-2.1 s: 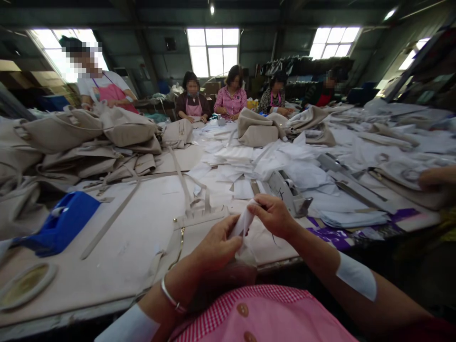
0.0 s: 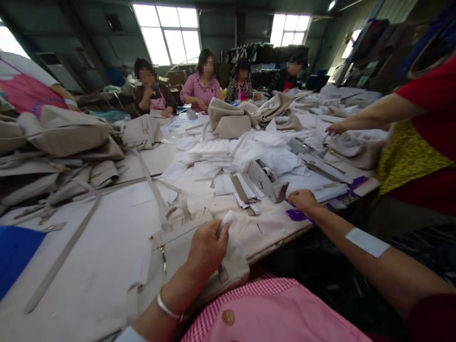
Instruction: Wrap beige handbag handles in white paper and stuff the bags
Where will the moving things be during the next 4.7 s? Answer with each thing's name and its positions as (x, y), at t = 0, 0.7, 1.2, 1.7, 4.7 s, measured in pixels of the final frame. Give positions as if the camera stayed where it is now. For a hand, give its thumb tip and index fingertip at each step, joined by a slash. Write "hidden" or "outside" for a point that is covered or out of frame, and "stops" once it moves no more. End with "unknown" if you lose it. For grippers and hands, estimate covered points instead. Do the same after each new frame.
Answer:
white wrapping paper piece: (224, 224) (236, 224) (231, 222) (223, 238) (232, 233)
left hand: (226, 227)/(225, 239) (230, 234)/(232, 235) (228, 227)/(228, 233) (226, 223)/(234, 226) (227, 249)/(225, 262)
right hand: (289, 200)/(291, 202) (235, 224)/(243, 232) (235, 226)/(236, 219) (229, 218)/(233, 230) (276, 197)/(277, 207)

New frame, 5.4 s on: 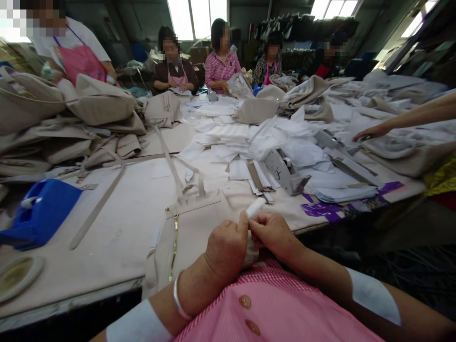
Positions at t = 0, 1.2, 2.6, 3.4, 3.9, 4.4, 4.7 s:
beige handbag with gold zipper and straps: (199, 242) (200, 237) (199, 240) (185, 256) (197, 256) (216, 233) (218, 227)
white wrapping paper piece: (253, 210) (242, 207) (241, 219) (241, 212) stops
left hand: (241, 232)/(242, 227) (237, 220)/(238, 231) (232, 215)/(234, 236) (141, 246)/(152, 248) (178, 240)/(185, 238) (191, 219)/(191, 229) (188, 218)/(190, 228)
right hand: (245, 221)/(253, 235) (242, 218)/(247, 227) (235, 222)/(236, 223) (172, 244)/(174, 236) (167, 222)/(177, 225) (225, 181)/(223, 180) (245, 173)/(242, 174)

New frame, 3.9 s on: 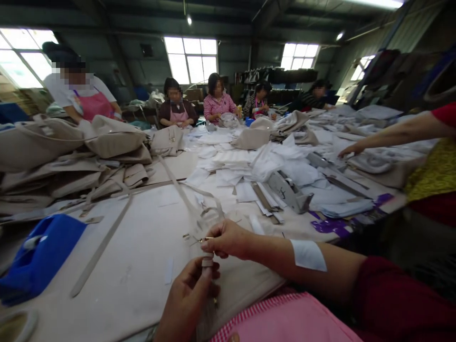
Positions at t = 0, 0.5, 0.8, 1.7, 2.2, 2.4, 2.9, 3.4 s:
beige handbag with gold zipper and straps: (232, 280) (242, 255) (242, 249) (236, 278) (225, 293) (224, 294) (222, 295) (219, 304)
white wrapping paper piece: (246, 192) (246, 192) (244, 188) (211, 216) (191, 267) (188, 269) (182, 272) (181, 285)
left hand: (212, 264)/(214, 263) (217, 242)/(216, 253) (213, 242)/(214, 253) (198, 260)/(203, 249) (182, 266)/(188, 251) (182, 264)/(184, 250) (184, 268)/(156, 241) (173, 266)/(193, 264)
right hand: (199, 247)/(207, 249) (239, 202)/(236, 202) (254, 194)/(250, 195) (219, 197)/(220, 199) (189, 260)/(186, 257) (182, 264)/(176, 258) (174, 263)/(178, 263) (176, 260)/(187, 261)

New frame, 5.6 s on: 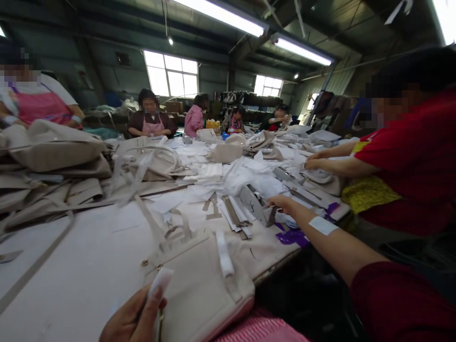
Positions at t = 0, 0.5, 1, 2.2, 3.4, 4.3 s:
beige handbag with gold zipper and straps: hidden hidden (186, 311) (182, 325) outside (173, 332)
white wrapping paper piece: hidden hidden (153, 294) (151, 293) (128, 339) (145, 315)

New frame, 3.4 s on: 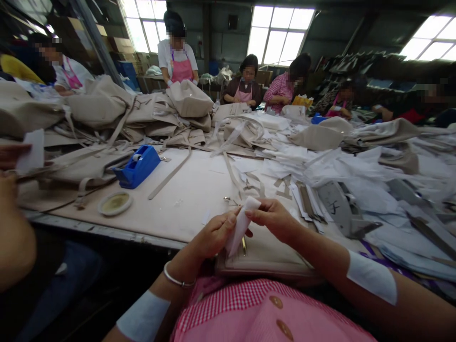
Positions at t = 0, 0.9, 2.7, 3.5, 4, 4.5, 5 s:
beige handbag with gold zipper and straps: (269, 247) (265, 242) (273, 232) (265, 247) (267, 246) (264, 242) (272, 236)
white wrapping paper piece: (242, 225) (248, 221) (239, 205) (247, 207) (244, 204) (243, 207) (233, 215)
left hand: (240, 219)/(248, 212) (237, 245)/(247, 244) (237, 217)/(236, 225) (235, 221)/(236, 206) (233, 219)/(234, 225) (237, 218)/(242, 227) (237, 218)/(238, 231)
right hand: (246, 213)/(249, 220) (239, 227)/(241, 230) (338, 213)/(336, 220) (239, 216)/(241, 224) (244, 218)/(242, 212) (239, 215)/(243, 222) (243, 221)/(247, 232)

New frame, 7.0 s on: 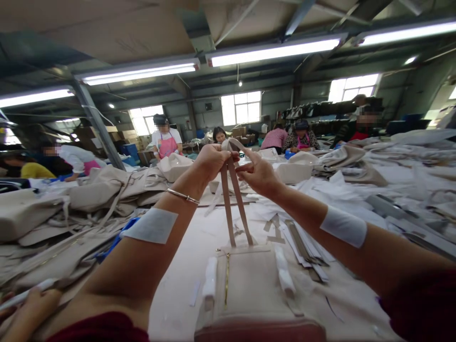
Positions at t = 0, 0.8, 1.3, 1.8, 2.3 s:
beige handbag with gold zipper and straps: (249, 294) (253, 294) (260, 322) (259, 317) (253, 313)
white wrapping paper piece: (210, 278) (209, 298) (209, 288) hidden hidden
left hand: (236, 154)/(236, 151) (219, 212)/(221, 214) (239, 229)/(238, 229) (233, 271)/(237, 277) (242, 262)/(242, 266)

